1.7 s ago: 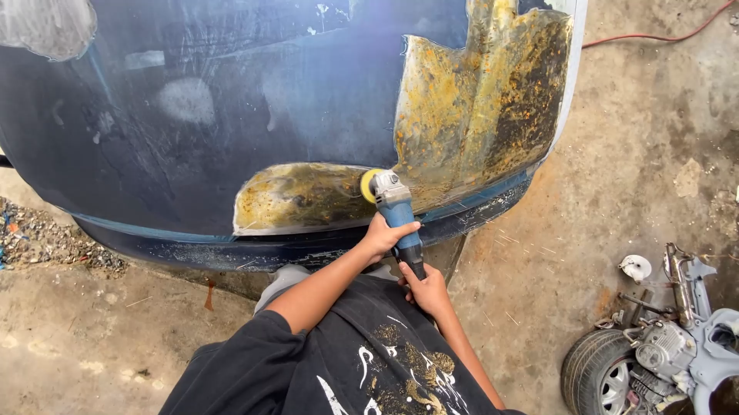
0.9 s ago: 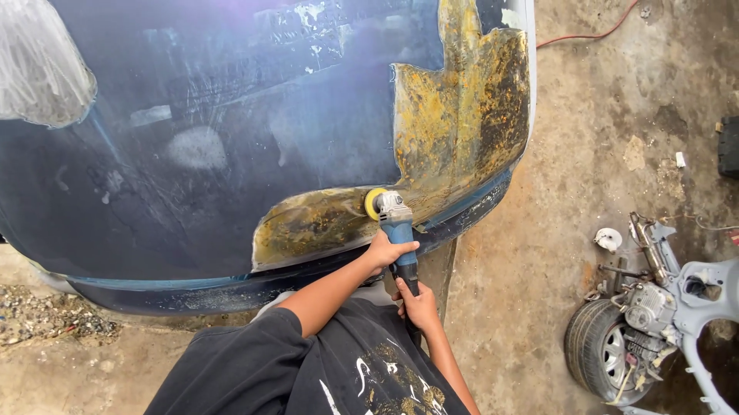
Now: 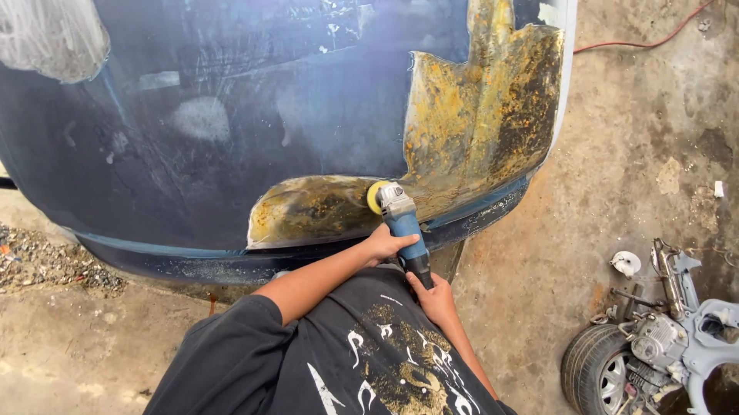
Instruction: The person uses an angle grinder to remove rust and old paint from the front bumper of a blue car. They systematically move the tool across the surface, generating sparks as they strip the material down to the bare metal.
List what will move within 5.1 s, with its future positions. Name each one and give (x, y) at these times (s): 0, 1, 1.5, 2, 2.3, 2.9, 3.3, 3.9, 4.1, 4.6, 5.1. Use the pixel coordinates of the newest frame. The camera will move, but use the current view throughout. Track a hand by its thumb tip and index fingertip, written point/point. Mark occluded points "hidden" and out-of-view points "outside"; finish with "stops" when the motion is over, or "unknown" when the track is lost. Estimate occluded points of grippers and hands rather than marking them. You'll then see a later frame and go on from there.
blue angle grinder with yellow disc: (403, 227) (378, 219) (362, 216) (340, 215) (327, 216) (362, 218) (383, 222) (348, 216) (335, 215) (344, 217) (370, 221)
left hand: (425, 233)/(399, 227) (395, 225)/(379, 226) (377, 222)/(364, 219) (355, 218)/(345, 215) (340, 217)/(332, 214) (378, 222)/(364, 217) (398, 229)/(384, 226) (361, 217)/(352, 215) (348, 215)/(339, 213) (356, 218)/(347, 214) (386, 224)/(373, 222)
right hand: (409, 276)/(415, 287) (395, 269)/(404, 279) (379, 265)/(391, 278) (361, 262)/(376, 274) (348, 262)/(365, 275) (375, 266)/(389, 281) (392, 271)/(402, 286) (365, 264)/(379, 277) (353, 262)/(369, 277) (357, 265)/(371, 280) (379, 269)/(390, 285)

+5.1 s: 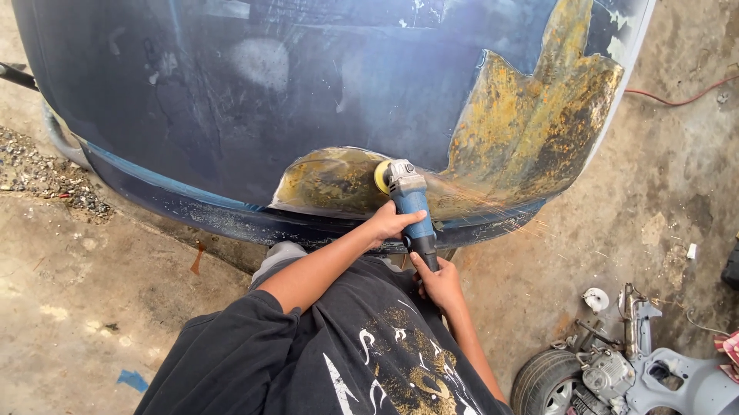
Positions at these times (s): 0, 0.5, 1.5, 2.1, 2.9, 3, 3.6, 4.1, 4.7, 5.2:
blue angle grinder with yellow disc: (411, 207) (381, 195) (379, 203) (366, 201) (369, 205) (370, 199) (378, 201) (361, 195) (379, 202) (360, 198)
left hand: (430, 214)/(410, 209) (396, 197)/(382, 193) (395, 214)/(384, 198) (386, 205)/(364, 196) (382, 216)/(372, 201) (389, 205)/(370, 197) (394, 209)/(372, 199) (380, 200)/(357, 192) (392, 209)/(370, 199) (378, 207)/(358, 198)
right hand: (410, 256)/(416, 273) (385, 246)/(395, 262) (366, 252)/(368, 273) (348, 251)/(348, 271) (352, 256)/(352, 274) (352, 249)/(350, 269) (358, 247)/(353, 267) (344, 246)/(345, 267) (357, 251)/(356, 267) (344, 250)/(347, 268)

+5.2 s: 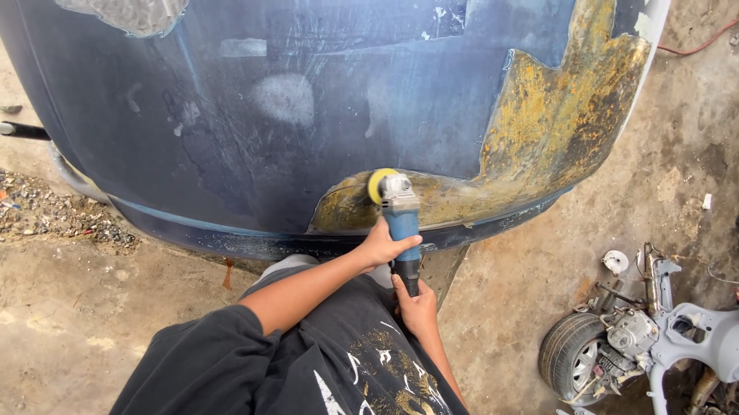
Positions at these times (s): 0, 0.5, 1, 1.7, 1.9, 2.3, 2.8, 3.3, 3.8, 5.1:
blue angle grinder with yellow disc: (402, 225) (398, 226) (398, 224) (390, 227) (381, 227) (393, 226) (376, 229) stops
left hand: (427, 239)/(399, 224) (425, 237)/(395, 223) (424, 237)/(396, 221) (413, 238)/(386, 220) (405, 239)/(374, 222) (416, 240)/(384, 224) (401, 242)/(371, 227) (406, 241)/(377, 225) (397, 241)/(370, 228) (402, 237)/(382, 227)
right hand: (392, 277)/(397, 294) (391, 278)/(396, 293) (395, 276)/(402, 292) (389, 279)/(398, 292) (390, 281)/(401, 290) (396, 280)/(405, 292) (386, 283)/(401, 292) (394, 281)/(407, 291) (391, 282)/(407, 289) (409, 274)/(428, 279)

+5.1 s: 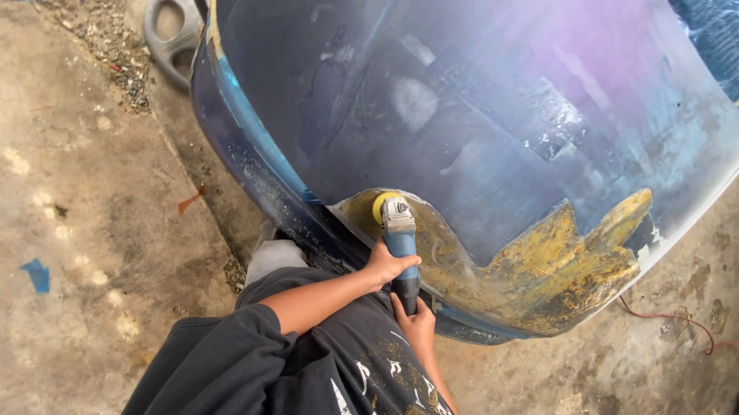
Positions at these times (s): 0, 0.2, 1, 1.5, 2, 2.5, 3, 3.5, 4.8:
blue angle grinder with yellow disc: (400, 243) (407, 246) (395, 240) (400, 239) (380, 241) (394, 239) (364, 246) (356, 247) (389, 244)
left hand: (419, 259)/(402, 243) (425, 261)/(406, 242) (415, 255)/(390, 239) (420, 255)/(397, 239) (404, 251)/(382, 241) (417, 255)/(397, 241) (390, 250)/(371, 243) (381, 252)/(362, 245) (415, 254)/(395, 241)
right hand: (393, 297)/(403, 313) (396, 298)/(405, 313) (392, 294)/(405, 308) (398, 294)/(413, 306) (389, 295)/(409, 304) (398, 293)/(415, 305) (381, 298)/(404, 303) (373, 299)/(395, 301) (396, 296)/(414, 306)

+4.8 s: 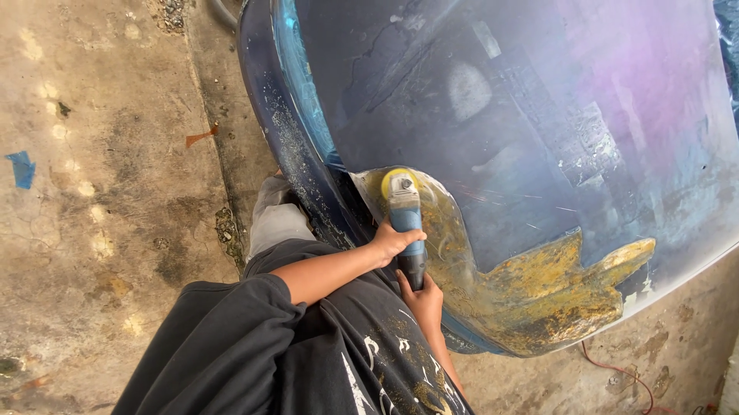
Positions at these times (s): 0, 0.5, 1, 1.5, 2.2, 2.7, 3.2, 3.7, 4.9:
blue angle grinder with yellow disc: (405, 222) (403, 224) (415, 234) (438, 247) (427, 240) (424, 224) (411, 218) (414, 216) (399, 218)
left hand: (432, 238)/(412, 222) (427, 241)/(405, 222) (441, 252)/(410, 227) (457, 270)/(433, 234) (432, 265)/(420, 232) (435, 251)/(414, 215) (429, 249)/(408, 215) (430, 247)/(413, 215) (422, 240)/(391, 216)
right hand: (399, 275)/(413, 289) (395, 278)/(408, 290) (404, 278)/(408, 292) (400, 274)/(388, 288) (382, 256)/(366, 266) (385, 249)/(373, 264) (377, 249)/(369, 262) (380, 250)/(374, 262) (386, 265)/(387, 272)

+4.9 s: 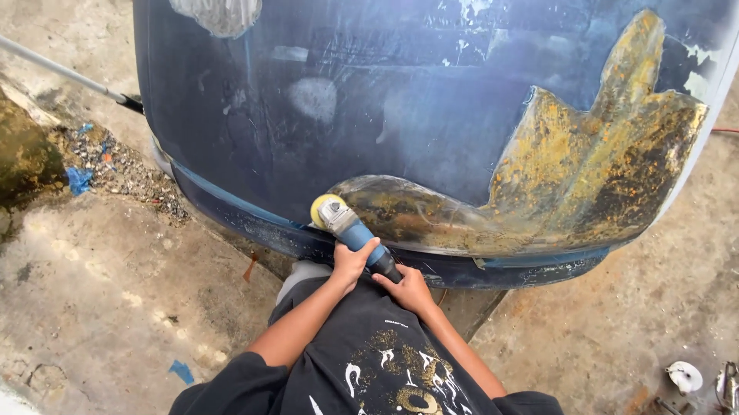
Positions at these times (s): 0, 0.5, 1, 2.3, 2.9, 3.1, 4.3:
blue angle grinder with yellow disc: (356, 236) (362, 222) (353, 232) (351, 233) (351, 239) (350, 242) (345, 244)
left hand: (380, 240)/(353, 238) (389, 229)/(360, 223) (379, 234)/(351, 234) (377, 233)/(351, 233) (376, 239)/(351, 240) stops

